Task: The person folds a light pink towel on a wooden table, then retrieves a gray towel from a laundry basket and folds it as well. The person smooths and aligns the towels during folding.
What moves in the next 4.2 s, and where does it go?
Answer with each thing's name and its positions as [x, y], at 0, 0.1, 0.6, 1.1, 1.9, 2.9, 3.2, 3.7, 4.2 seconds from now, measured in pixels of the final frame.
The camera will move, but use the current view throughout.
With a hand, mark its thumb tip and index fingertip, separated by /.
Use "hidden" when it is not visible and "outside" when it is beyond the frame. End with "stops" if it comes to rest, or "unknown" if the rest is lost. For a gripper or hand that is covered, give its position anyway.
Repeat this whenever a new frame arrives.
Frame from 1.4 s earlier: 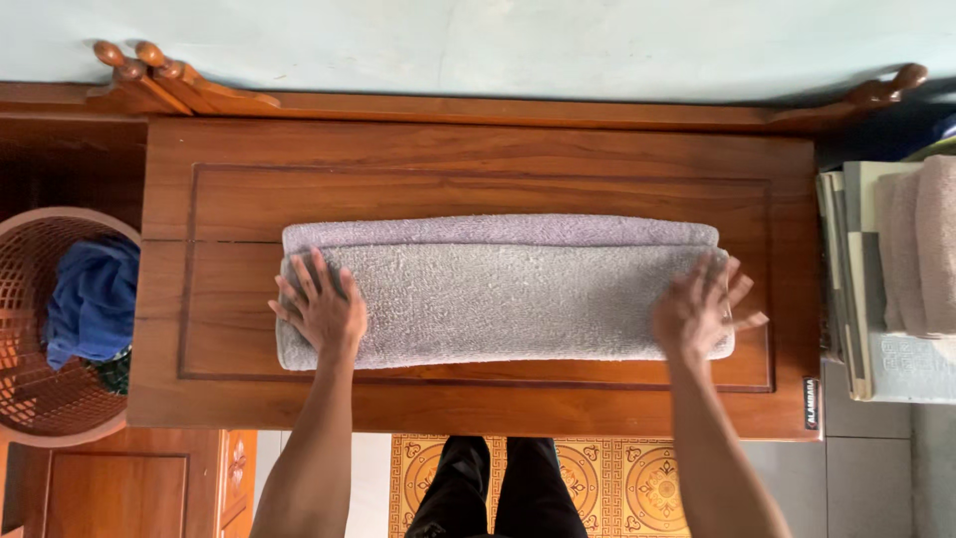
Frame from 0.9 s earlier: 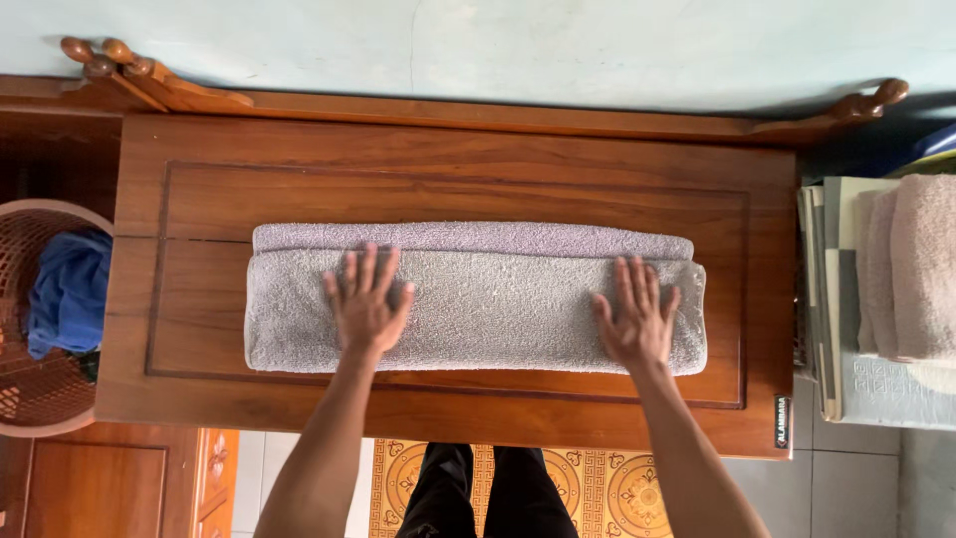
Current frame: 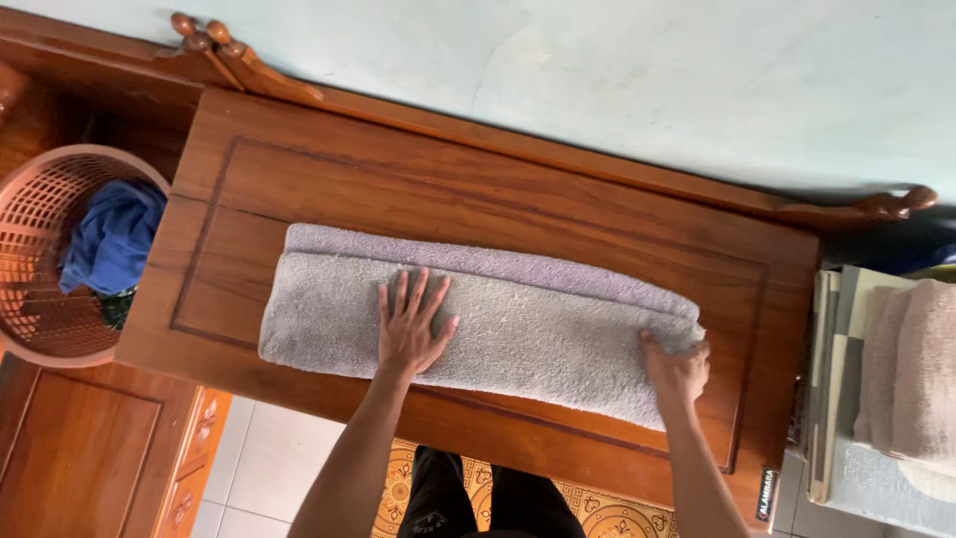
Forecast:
light pink towel: [481, 323] [476, 321] [512, 298] [531, 301] [555, 320] stops
left hand: [459, 317]/[448, 276] [453, 317]/[442, 274] [452, 260]/[463, 222] [356, 247]/[373, 225] [356, 337]/[377, 324] [471, 296]/[455, 248] [415, 283]/[381, 245] [467, 289]/[455, 246] [407, 277]/[373, 242]
right hand: [643, 334]/[705, 332] [636, 352]/[682, 329] [686, 313]/[716, 252] [711, 280]/[720, 249] [737, 394]/[733, 372] [635, 317]/[658, 283] [705, 331]/[725, 303] [605, 303]/[626, 271] [687, 346]/[719, 317]

